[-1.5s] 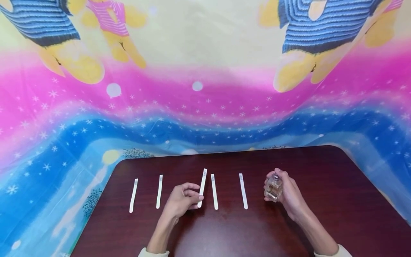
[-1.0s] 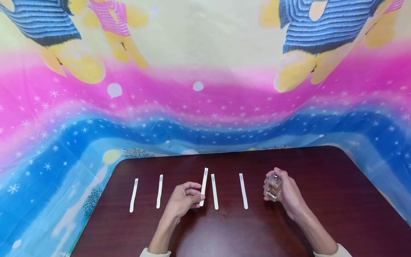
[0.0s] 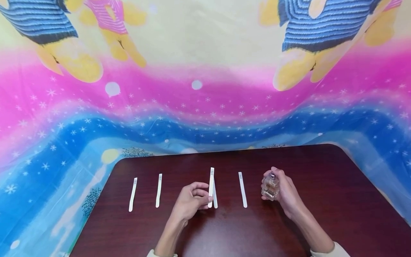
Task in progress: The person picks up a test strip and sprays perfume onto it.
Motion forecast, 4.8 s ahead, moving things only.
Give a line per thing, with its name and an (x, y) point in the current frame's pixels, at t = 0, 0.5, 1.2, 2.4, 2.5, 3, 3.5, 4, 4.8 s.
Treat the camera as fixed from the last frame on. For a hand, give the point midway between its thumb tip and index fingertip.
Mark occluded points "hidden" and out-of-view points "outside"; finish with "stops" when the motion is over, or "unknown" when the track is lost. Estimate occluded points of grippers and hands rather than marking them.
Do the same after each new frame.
glass perfume bottle: (270, 186) (267, 186) (263, 186) (259, 187) (259, 186) (256, 184) (259, 183) (261, 184) (268, 187)
white paper test strip: (211, 187) (219, 188) (231, 191) (242, 194) (243, 194) (244, 193) (241, 192) (233, 189) (214, 182)
left hand: (212, 193) (222, 196) (233, 199) (244, 203) (245, 203) (246, 202) (244, 201) (236, 197) (215, 191)
right hand: (271, 172) (268, 172) (265, 172) (260, 172) (260, 172) (259, 174) (262, 170) (263, 171) (271, 173)

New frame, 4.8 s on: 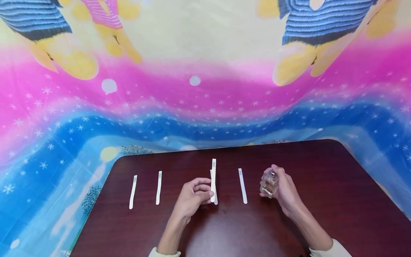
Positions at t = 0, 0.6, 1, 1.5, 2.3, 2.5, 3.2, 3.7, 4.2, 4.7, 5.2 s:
white paper test strip: (213, 180) (201, 180) (194, 182) (189, 182) (186, 184) stops
left hand: (215, 188) (202, 189) (196, 189) (190, 189) (187, 192) (187, 192) (187, 192) (202, 190) (213, 191) (217, 193) (217, 194)

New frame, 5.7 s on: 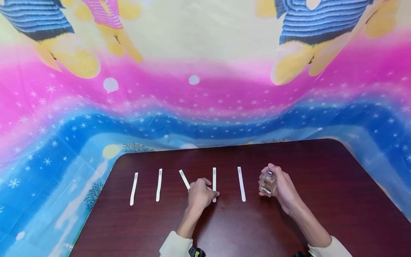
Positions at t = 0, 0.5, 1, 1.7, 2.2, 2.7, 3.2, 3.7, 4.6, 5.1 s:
glass perfume bottle: (268, 183) (268, 183) (269, 183) (268, 182) (267, 183) (265, 182) (262, 181) (259, 181) (256, 179) (254, 177)
white paper test strip: (215, 184) (215, 184) (215, 184) (219, 185) (222, 184) (225, 186) (230, 187) (236, 185) (240, 187) (242, 186)
left hand: (217, 191) (217, 191) (216, 191) (221, 195) (224, 193) (227, 194) (234, 196) (239, 195) (243, 196) (245, 195)
right hand: (268, 169) (268, 169) (269, 168) (268, 168) (268, 168) (266, 168) (263, 167) (258, 166) stops

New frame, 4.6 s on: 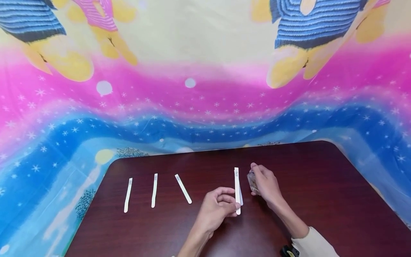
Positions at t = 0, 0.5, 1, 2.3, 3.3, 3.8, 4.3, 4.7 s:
glass perfume bottle: (253, 182) (251, 180) (253, 179) (262, 180) (265, 182) (267, 182) stops
white paper test strip: (238, 191) (239, 189) (233, 187) (213, 185) (215, 188) (214, 188) (212, 185) (212, 185)
left hand: (241, 200) (243, 198) (237, 196) (216, 194) (216, 195) (215, 194) (232, 194) (241, 193)
right hand: (253, 169) (253, 166) (257, 165) (267, 165) (268, 165) (270, 166) stops

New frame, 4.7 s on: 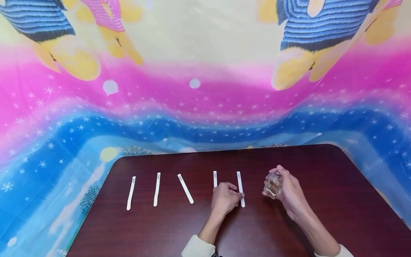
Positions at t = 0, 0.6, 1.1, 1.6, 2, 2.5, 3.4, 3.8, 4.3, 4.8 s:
glass perfume bottle: (273, 185) (272, 185) (271, 185) (271, 185) (275, 184) (280, 182) (278, 183) (278, 181) stops
white paper test strip: (241, 188) (241, 188) (242, 187) (247, 189) (254, 188) (259, 187) (265, 190) stops
left hand: (243, 195) (245, 193) (244, 194) (251, 197) (257, 197) (263, 196) (269, 198) (268, 198) stops

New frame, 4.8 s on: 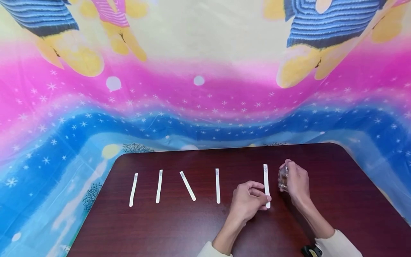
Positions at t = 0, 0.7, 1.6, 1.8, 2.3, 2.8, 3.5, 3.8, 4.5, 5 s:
white paper test strip: (266, 186) (266, 186) (257, 183) (255, 184) (255, 183) (253, 184) (252, 187) stops
left hand: (271, 194) (271, 194) (261, 191) (260, 191) (259, 190) (257, 192) (256, 194) (255, 194) (245, 189) (236, 187)

